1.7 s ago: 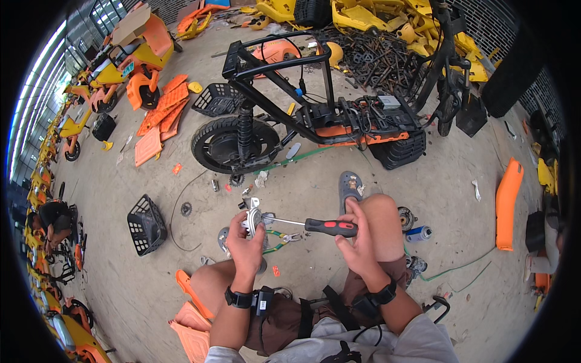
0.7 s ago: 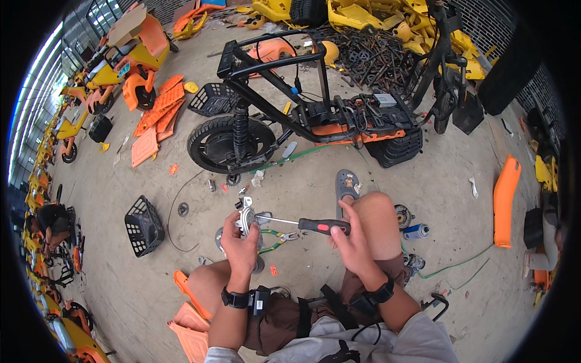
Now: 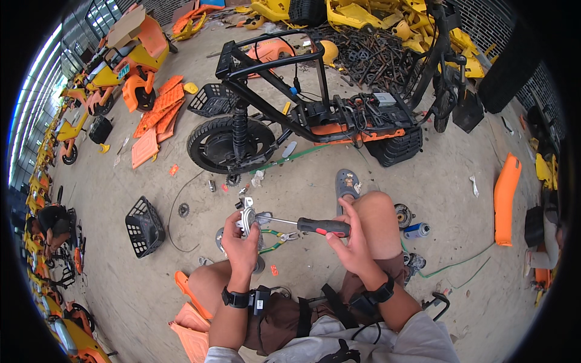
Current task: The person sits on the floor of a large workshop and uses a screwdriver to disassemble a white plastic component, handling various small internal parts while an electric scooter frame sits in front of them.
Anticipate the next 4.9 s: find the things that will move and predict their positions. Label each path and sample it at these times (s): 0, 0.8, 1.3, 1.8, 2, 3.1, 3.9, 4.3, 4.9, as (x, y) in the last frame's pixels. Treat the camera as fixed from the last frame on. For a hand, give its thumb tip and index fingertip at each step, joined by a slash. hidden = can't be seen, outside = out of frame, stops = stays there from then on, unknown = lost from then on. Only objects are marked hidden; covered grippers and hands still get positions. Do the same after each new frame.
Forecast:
black and red screwdriver: (310, 225) (310, 227) (309, 229) (306, 229) (308, 228) (310, 230) (307, 234) stops
right hand: (329, 233)/(343, 201) (330, 233)/(346, 201) (330, 233)/(345, 200) (325, 238)/(336, 206) (328, 235)/(339, 208) (328, 236)/(332, 221) (318, 243)/(325, 230) (320, 242)/(326, 232) (315, 246)/(321, 232)

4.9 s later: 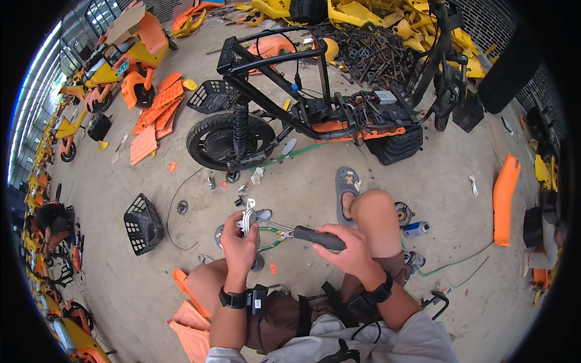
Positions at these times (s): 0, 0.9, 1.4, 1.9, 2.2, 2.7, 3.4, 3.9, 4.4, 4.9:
black and red screwdriver: (305, 234) (311, 228) (301, 184) (335, 233) (327, 224) (322, 218) (313, 207) (315, 199) (314, 210) (308, 217)
white plastic lamp unit with clear lens: (249, 220) (250, 217) (237, 210) (237, 212) (244, 210) (246, 209) (239, 208) (241, 216) (239, 209) (234, 207)
left hand: (255, 225)/(246, 215) (255, 222)/(246, 213) (240, 209)/(228, 200) (242, 213)/(232, 203) (249, 211)/(239, 202) (250, 211)/(241, 202) (242, 207)/(230, 198) (228, 204)/(226, 201) (232, 204)/(220, 191) (226, 204)/(227, 190)
right hand: (317, 244)/(323, 229) (324, 234)/(327, 225) (310, 190)/(315, 187) (338, 232)/(343, 235) (329, 224)/(334, 225) (322, 220)/(329, 218) (318, 205)/(321, 210) (336, 196)/(338, 203) (337, 209)/(329, 209) (332, 216)/(325, 215)

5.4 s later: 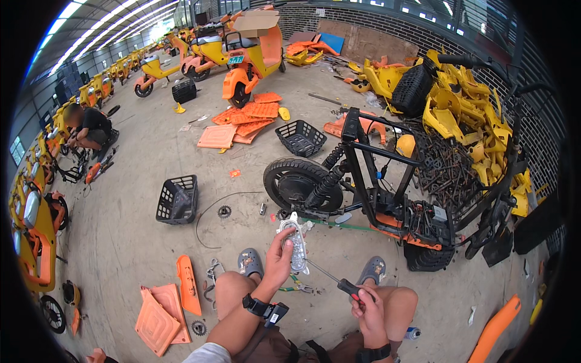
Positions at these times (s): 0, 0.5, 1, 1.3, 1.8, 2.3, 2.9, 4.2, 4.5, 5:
white plastic lamp unit with clear lens: (294, 244) (295, 245) (295, 248) (294, 248) (296, 248) (295, 246) (286, 247) stops
left hand: (291, 241)/(295, 229) (292, 242)/(294, 228) (294, 260)/(293, 227) (295, 263)/(293, 228) (306, 263)/(295, 229) (305, 256)/(293, 228) (291, 253)/(278, 226) (293, 254)/(280, 224) (289, 250)/(274, 222) (288, 244)/(276, 224)
right hand: (361, 291)/(356, 289) (360, 293)/(355, 290) (357, 295)/(353, 290) (357, 295)/(353, 290) (356, 296)/(352, 291) (362, 293)/(357, 292) (365, 294)/(361, 288) (360, 294)/(356, 288) (354, 297)/(354, 290) (347, 301)/(351, 293)

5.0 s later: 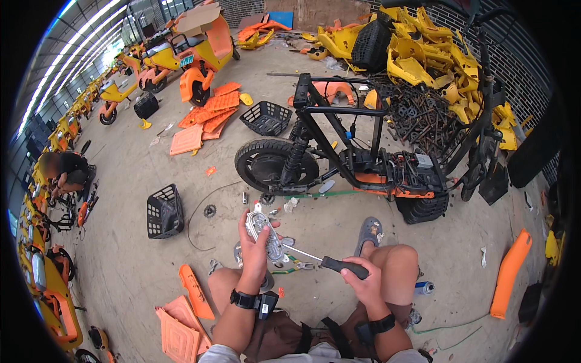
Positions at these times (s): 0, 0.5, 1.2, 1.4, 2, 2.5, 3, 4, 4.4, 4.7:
white plastic lamp unit with clear lens: (264, 234) (264, 235) (266, 234) (266, 237) (272, 241) (269, 239) (267, 238) (278, 232) (275, 230) (268, 234)
left hand: (266, 228)/(250, 211) (262, 226)/(249, 210) (268, 230)/(249, 210) (258, 227)/(257, 212) (264, 232)/(272, 220) (262, 231)/(269, 219) (261, 232)/(267, 219) (277, 233)/(280, 225) (273, 230)/(276, 220) (264, 232)/(271, 224)
right hand: (342, 272)/(344, 263) (340, 273)/(343, 264) (338, 274)/(340, 266) (336, 276)/(339, 265) (353, 267)/(358, 248) (351, 263)/(363, 243) (348, 262)/(362, 240) (353, 269)/(363, 250) (350, 264)/(356, 247) (347, 267)/(356, 248)

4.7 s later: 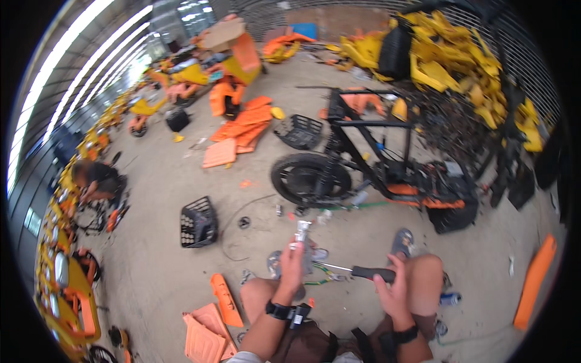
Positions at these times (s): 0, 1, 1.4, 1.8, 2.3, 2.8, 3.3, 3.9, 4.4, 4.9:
white plastic lamp unit with clear lens: (303, 245) (303, 249) (307, 250) (308, 250) (313, 245) (319, 239) (319, 236) (309, 246) (310, 249) (309, 252)
left hand: (299, 243)/(306, 236) (298, 242)/(305, 236) (303, 244)/(310, 238) (306, 243)/(311, 237) (312, 244)/(315, 237) (319, 244)/(319, 235) (318, 244)/(320, 235) (306, 241)/(311, 235) (304, 242)/(313, 237) (304, 242)/(312, 239)

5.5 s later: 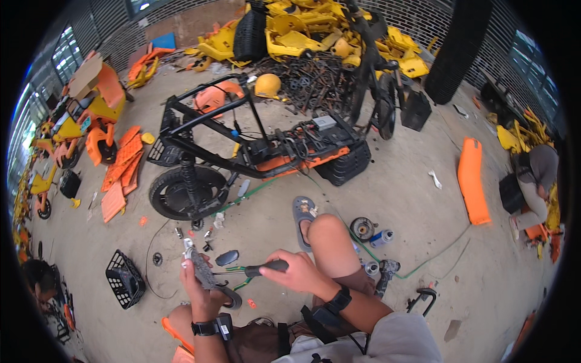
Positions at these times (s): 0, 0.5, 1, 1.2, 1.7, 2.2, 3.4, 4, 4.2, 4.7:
black and red screwdriver: (253, 270) (250, 272) (260, 267) (257, 271) (261, 270) (257, 275) (251, 269) (272, 244) (267, 235) (282, 242)
white plastic lamp unit with clear lens: (199, 266) (198, 267) (206, 258) (213, 255) (209, 254) (206, 257) (199, 266) (201, 267) (205, 267) (227, 258)
left hand: (184, 260)/(192, 247) (186, 258)/(197, 253) (200, 254)/(207, 248) (211, 253)/(215, 247) (206, 253)/(211, 247) (203, 255)/(208, 247) (185, 258)/(198, 253) (179, 259)/(197, 247) (181, 259)/(199, 246) (201, 255)/(215, 244)
right hand: (265, 271)/(270, 264) (261, 279)/(265, 262) (271, 269)/(276, 261) (270, 274)/(273, 261) (270, 270)/(272, 263) (266, 279)/(266, 266) (269, 272)/(268, 258) (298, 234)/(293, 238) (295, 235)/(287, 232) (273, 264)/(266, 251)

